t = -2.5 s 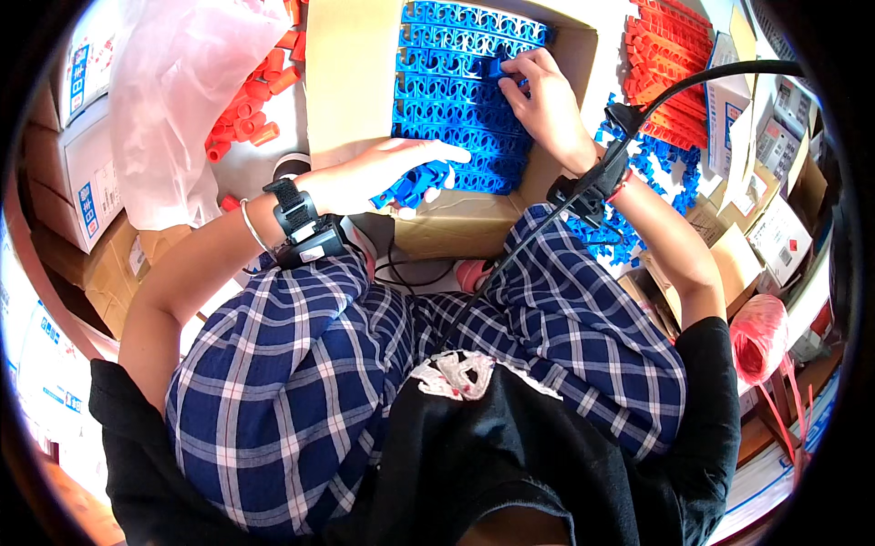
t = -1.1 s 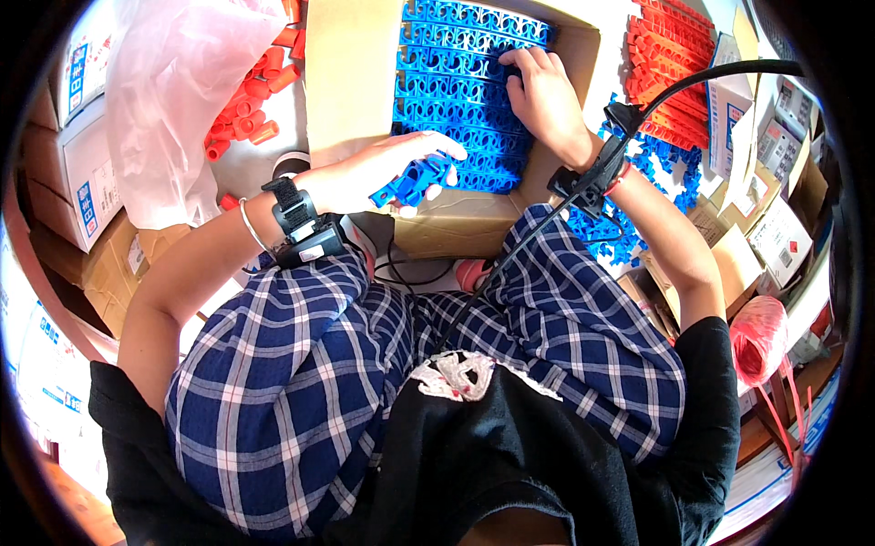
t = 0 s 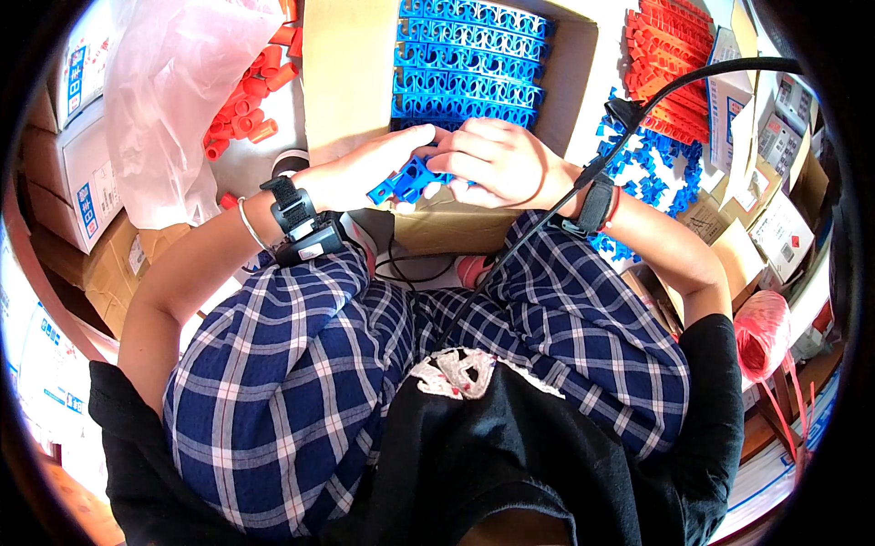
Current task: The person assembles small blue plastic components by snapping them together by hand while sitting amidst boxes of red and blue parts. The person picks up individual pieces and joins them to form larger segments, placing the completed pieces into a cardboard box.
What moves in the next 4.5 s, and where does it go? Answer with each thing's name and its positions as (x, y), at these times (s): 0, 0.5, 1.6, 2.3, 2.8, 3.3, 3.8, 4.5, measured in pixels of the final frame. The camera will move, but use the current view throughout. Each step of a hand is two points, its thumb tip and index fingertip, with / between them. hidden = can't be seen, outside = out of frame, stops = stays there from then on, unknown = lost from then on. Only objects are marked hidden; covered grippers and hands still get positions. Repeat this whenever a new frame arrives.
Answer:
handful of blue plastic clips: (407, 182) (406, 181) (405, 179) (406, 182) (393, 189) stops
blue plastic clip: (439, 169) (488, 90) (510, 69) hidden hidden hidden hidden hidden
blue plastic clip: hidden hidden hidden hidden (433, 153) (450, 145) (460, 150) (457, 163)
left hand: (427, 126)/(451, 154) (443, 143)/(467, 155) (444, 144)/(466, 159) (425, 122)/(444, 169) (428, 129)/(449, 165) (439, 133)/(452, 180) (438, 132)/(451, 181) (439, 133)/(443, 195)
right hand: (456, 178)/(438, 162) (495, 104)/(498, 84) (515, 77)/(516, 67) (440, 184)/(426, 156) (449, 159)/(440, 142) (449, 153)/(443, 128) (469, 171)/(450, 156) (474, 159)/(463, 147)

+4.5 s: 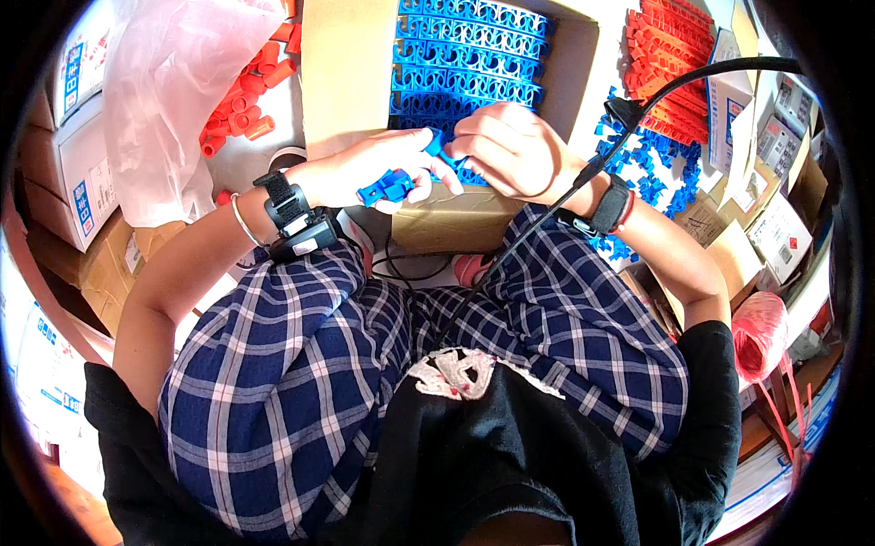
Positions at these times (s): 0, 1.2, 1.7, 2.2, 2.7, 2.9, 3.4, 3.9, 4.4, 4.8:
blue plastic clip: (455, 161) (531, 73) (533, 74) (533, 78) hidden hidden hidden hidden hidden hidden
blue plastic clip: (433, 142) (433, 143) (435, 143) (435, 142) (438, 145) (448, 148) (437, 46) (424, 41) stops
left hand: (437, 130)/(441, 193) (434, 127)/(456, 164) (436, 127)/(456, 165) (436, 126)/(455, 164) (436, 138)/(446, 162) (439, 137)/(451, 165) (444, 144)/(464, 159) (439, 145)/(453, 168) stops
right hand: (472, 157)/(462, 145) (533, 74)/(534, 68) (533, 74)/(536, 69) (527, 81)/(532, 74) (433, 158)/(443, 135) (447, 151)/(449, 133) (432, 51)/(437, 39) (415, 46)/(424, 36) (421, 49)/(428, 43) (419, 47)/(428, 43)

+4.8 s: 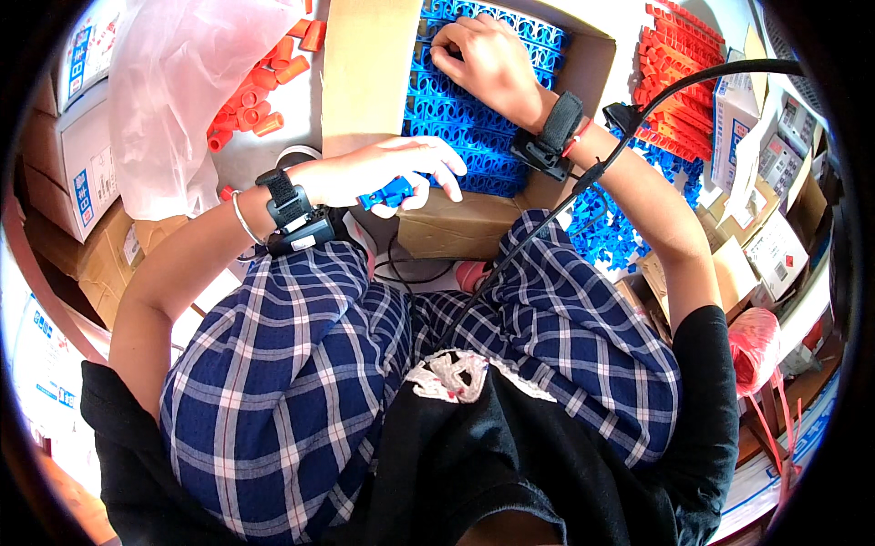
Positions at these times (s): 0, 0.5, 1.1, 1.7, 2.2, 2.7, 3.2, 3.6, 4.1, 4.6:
handful of blue plastic clips: (388, 194) (395, 191) (417, 154) (420, 161) (418, 160) (419, 153) (416, 152) (407, 152) stops
blue plastic clip: hidden hidden hidden hidden hidden hidden hidden (435, 120) (451, 112) (450, 103)
blue plastic clip: hidden hidden hidden hidden hidden hidden hidden (429, 136) (441, 128) (443, 121)
left hand: (450, 156)/(462, 177) (453, 154)/(464, 174) (451, 148)/(451, 142) (447, 166)/(451, 144) (435, 126)/(446, 157) (430, 107)/(444, 152) (425, 102)/(431, 149) (423, 91)/(428, 158) (432, 103)/(434, 153) (434, 104)/(432, 149)
right hand: (437, 52)/(446, 49) (446, 70)/(453, 62) (443, 163)/(440, 131) (448, 172)/(439, 143) (445, 168)/(453, 143) (440, 158)/(451, 133) (432, 160)/(447, 135) (446, 135)/(452, 113) (456, 121)/(476, 119) (459, 117)/(474, 109)

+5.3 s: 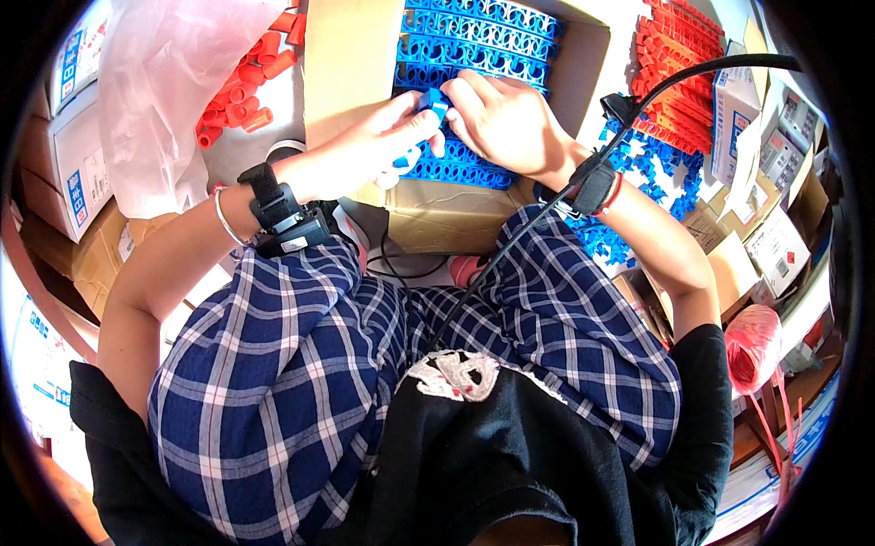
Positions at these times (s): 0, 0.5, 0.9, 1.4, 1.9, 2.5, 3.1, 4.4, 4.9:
blue plastic clip: (435, 98) (441, 97) (438, 104) (435, 102) (453, 41) (450, 46) (449, 47) hidden hidden
left hand: (434, 111)/(446, 122) (436, 123)/(445, 135) (438, 129)/(446, 142) (440, 127)/(447, 143) (438, 126)/(447, 143) (439, 125)/(448, 142) (438, 123)/(447, 143) (429, 113)/(441, 128) (439, 128)/(455, 110)
right hand: (449, 111)/(461, 101) (454, 103)/(456, 90) (449, 103)/(435, 93) (449, 96)/(448, 88) (472, 36)/(481, 37) (457, 40)/(467, 42) (455, 46)/(465, 44) (436, 132)/(443, 96) (444, 112)/(434, 135)

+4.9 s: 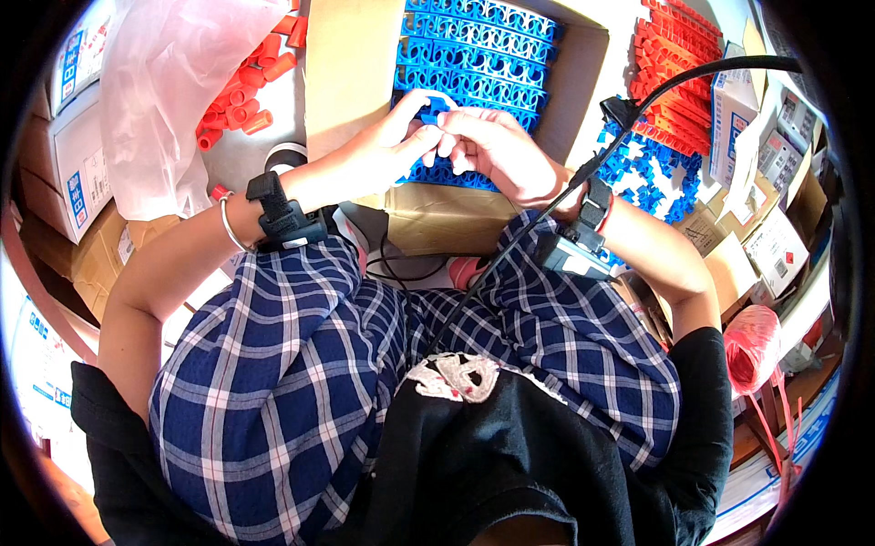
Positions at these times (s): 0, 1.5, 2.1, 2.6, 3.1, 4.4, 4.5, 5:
blue plastic clip: (433, 112) (469, 102) (432, 129) (478, 46) (466, 53) (472, 48) (473, 48) hidden
left hand: (437, 131)/(453, 113) (429, 140)/(440, 147) (430, 141)/(437, 143) (430, 139)/(445, 145) stops
right hand: (442, 116)/(432, 138) (467, 112)/(471, 96) (445, 127)/(422, 108) (483, 47)/(493, 41) (476, 50)/(482, 49) (470, 50)/(475, 46) stops

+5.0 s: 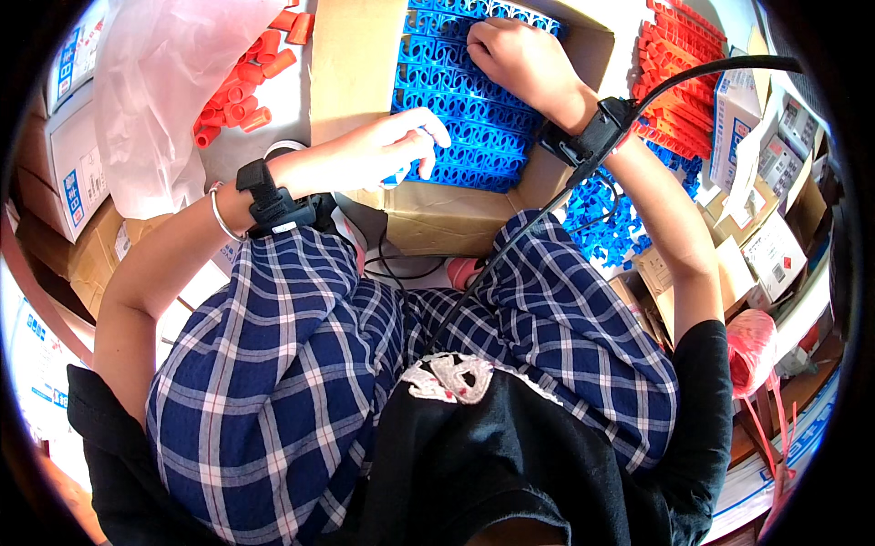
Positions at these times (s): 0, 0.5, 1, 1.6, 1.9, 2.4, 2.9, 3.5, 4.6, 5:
blue plastic clip: hidden (406, 165) (438, 126) (449, 117) (463, 112) (503, 50) (505, 53) (505, 56) (500, 54) hidden
left hand: (432, 138)/(447, 146) (435, 131)/(447, 153) (449, 145)/(459, 122) (445, 102)/(454, 113) (458, 110)/(452, 127) (456, 123)/(459, 133) (450, 121)/(457, 133) stops
right hand: (476, 44)/(484, 45) (478, 71)/(481, 62) (448, 139)/(451, 104) (450, 127)/(447, 101) (461, 118)/(458, 96) (509, 52)/(507, 37) (500, 58)/(500, 44) (503, 57)/(508, 53) (496, 57)/(498, 49) (494, 54)/(499, 49)

